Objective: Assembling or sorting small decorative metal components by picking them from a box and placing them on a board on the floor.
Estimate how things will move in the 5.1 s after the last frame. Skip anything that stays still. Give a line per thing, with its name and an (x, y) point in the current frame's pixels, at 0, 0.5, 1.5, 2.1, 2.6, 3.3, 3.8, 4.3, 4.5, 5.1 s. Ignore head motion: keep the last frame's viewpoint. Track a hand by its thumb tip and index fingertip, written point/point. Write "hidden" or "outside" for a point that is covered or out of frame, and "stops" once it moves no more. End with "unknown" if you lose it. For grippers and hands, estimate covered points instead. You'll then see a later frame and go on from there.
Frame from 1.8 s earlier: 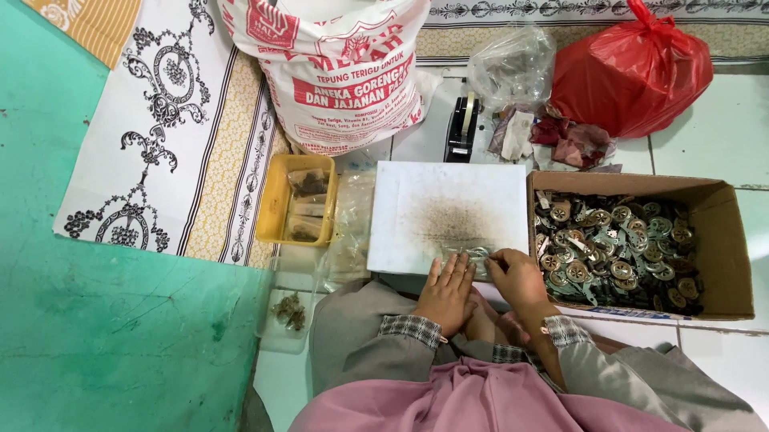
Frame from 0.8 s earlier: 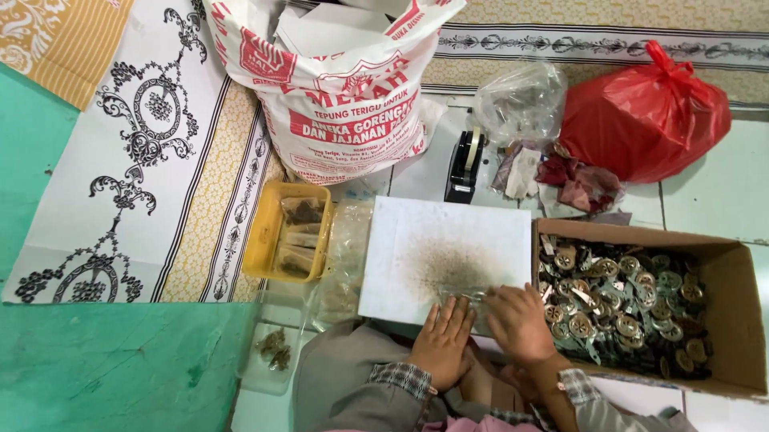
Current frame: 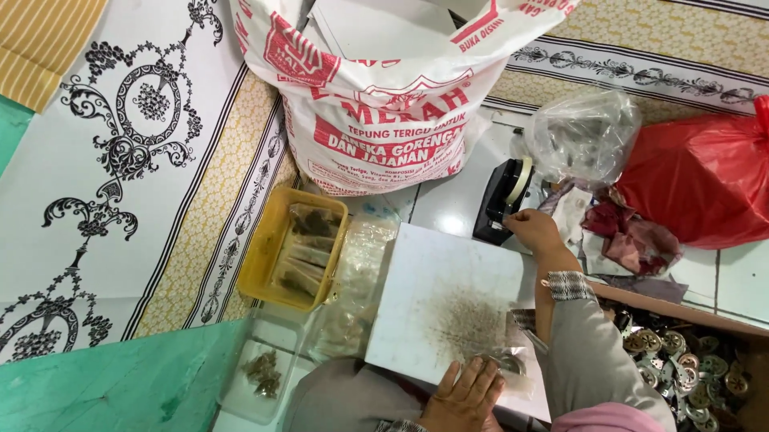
small clear plastic packet of metal parts: (502, 364) (506, 363) (505, 367) (504, 350) stops
strip of clear tape: hidden hidden (508, 238) (525, 228) (527, 366) (518, 346) (515, 349) hidden hidden hidden
right hand: (507, 221)/(511, 227) (513, 219)/(515, 224) (507, 244)/(522, 234) (525, 230)/(536, 223) (527, 374)/(540, 362) (521, 361)/(530, 353) (516, 363)/(526, 352) (514, 362)/(540, 348) (515, 362)/(544, 351) (516, 351)/(537, 360)

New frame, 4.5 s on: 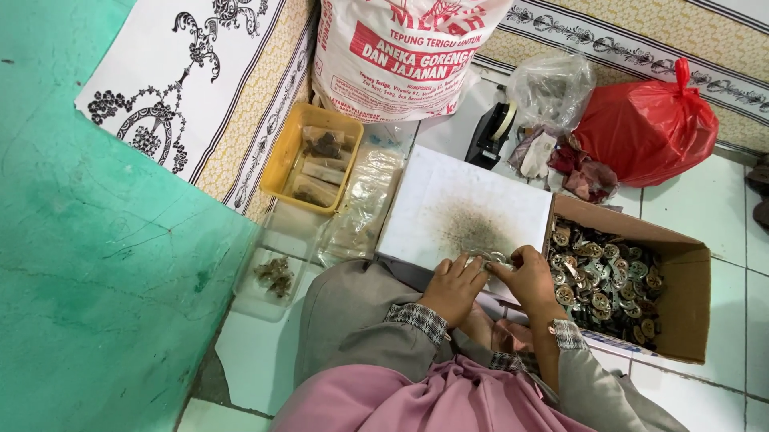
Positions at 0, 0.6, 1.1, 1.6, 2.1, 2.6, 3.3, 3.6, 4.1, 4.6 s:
small clear plastic packet of metal parts: (488, 258) (484, 259) (490, 263) (482, 263) (415, 264) (336, 171) (326, 148) (344, 146) stops
dark red cloth rag: (585, 173) (585, 173) (585, 173) (585, 173) (585, 173) (585, 173) (585, 173) (585, 173) (585, 173) (595, 192)
left hand: (474, 287)/(488, 270) (476, 300)/(490, 267) (475, 280)/(482, 272) (464, 271)/(470, 267) (399, 257)/(399, 236) (317, 173)/(311, 160) (327, 175)/(330, 164) (342, 192)/(348, 169) (491, 281)/(502, 249) (476, 282)/(478, 276)
right hand: (491, 268)/(514, 262) (493, 257)/(508, 267) (508, 276)/(512, 263) (497, 273)/(496, 266) (438, 278)/(434, 261) (357, 180)/(358, 165) (333, 163)/(343, 163) (346, 190)/(350, 184) (490, 262)/(496, 244) (565, 201)/(568, 193)

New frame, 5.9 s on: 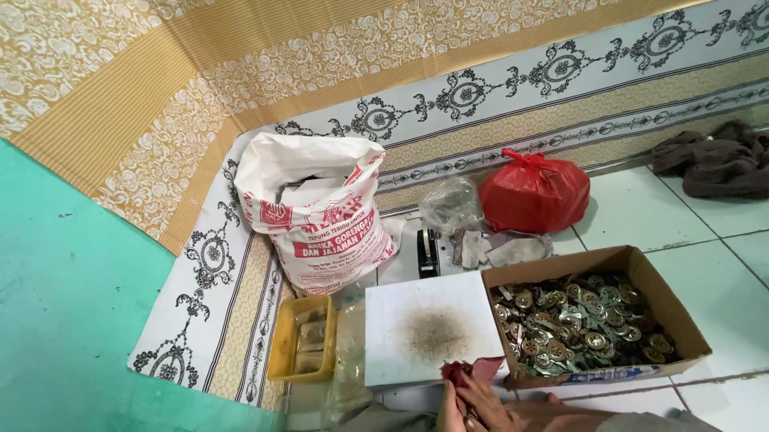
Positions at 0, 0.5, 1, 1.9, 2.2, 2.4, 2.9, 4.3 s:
dark red cloth rag: (469, 372) (452, 382) (454, 388) (463, 424) outside outside (503, 375) (507, 264)
right hand: (473, 413)/(466, 388) (457, 418)/(447, 383) (465, 411)/(456, 378) (466, 422)/(459, 402) (484, 431)/(486, 427) outside/(481, 430) (506, 383)/(501, 372) (541, 415)/(532, 403)

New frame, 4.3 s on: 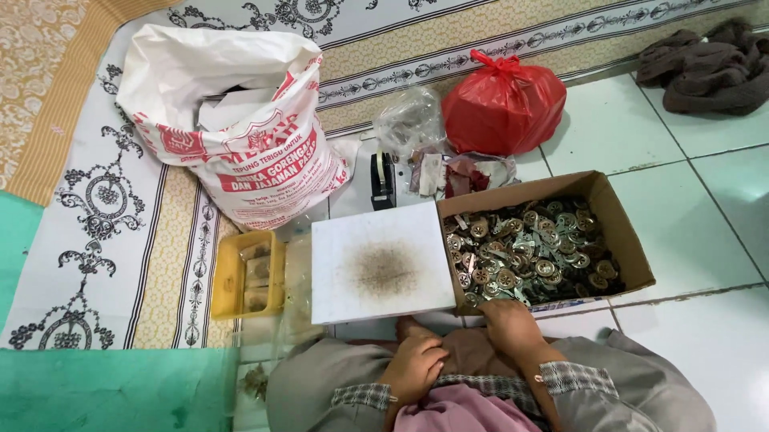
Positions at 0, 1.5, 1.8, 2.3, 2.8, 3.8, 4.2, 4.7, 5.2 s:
flat silver metal piece: hidden (521, 246) (520, 261) (472, 296) (403, 261) stops
flat silver metal piece: hidden hidden hidden hidden hidden hidden hidden (526, 260) (422, 287)
left hand: (441, 363)/(446, 353) (436, 354)/(443, 348) (469, 320)/(473, 310) (458, 303)/(459, 298) (391, 265)/(392, 261) (513, 259)/(512, 251) (524, 247)/(526, 243) (515, 263)/(515, 266) (413, 290)/(412, 287)
right hand: (488, 318)/(481, 308) (523, 258)/(522, 249) (526, 267)/(524, 261) (484, 299)/(484, 292) (417, 263)/(413, 257) (537, 255)/(540, 247) (539, 262)/(547, 253) (535, 273)/(534, 262) (435, 287)/(431, 282)

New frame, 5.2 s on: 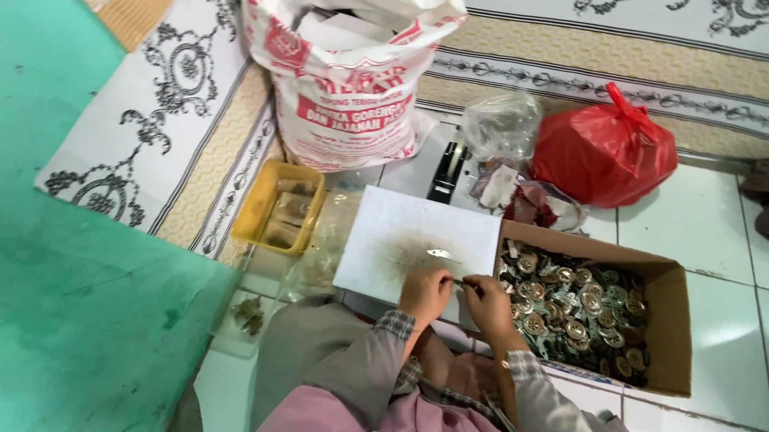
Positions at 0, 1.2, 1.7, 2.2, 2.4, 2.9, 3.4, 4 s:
flat silver metal piece: (458, 282) (446, 263) stops
flat silver metal piece: hidden hidden hidden hidden (572, 312) (460, 280) (445, 268) (445, 271)
left hand: (449, 281)/(449, 278) (548, 318)/(550, 308) (552, 317)/(563, 310) (564, 329)/(558, 325) (559, 319)/(557, 308) (444, 281)/(449, 278) (432, 271)/(436, 266) (543, 319)/(544, 315)
right hand: (467, 287)/(465, 280) (591, 305)/(594, 297) (580, 303)/(590, 293) (600, 315)/(604, 314) (585, 316)/(594, 316) (475, 286)/(478, 282) (455, 277)/(456, 271) (593, 314)/(591, 307)

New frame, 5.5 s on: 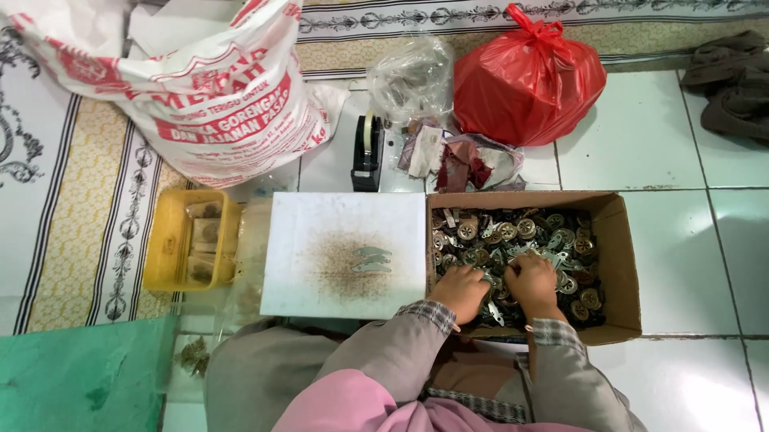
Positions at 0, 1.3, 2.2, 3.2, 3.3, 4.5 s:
flat silver metal piece: hidden hidden hidden (458, 302) (430, 296) (381, 279)
left hand: (481, 290)/(481, 288) (374, 285)/(368, 267) (482, 305)/(474, 300) (442, 298)/(447, 291) (415, 293)/(420, 288) (461, 301)/(462, 292)
right hand: (508, 269)/(514, 267) (381, 273)/(382, 270) (504, 313)/(513, 314) (473, 309)/(473, 302) (445, 302)/(444, 295) (499, 286)/(496, 278)

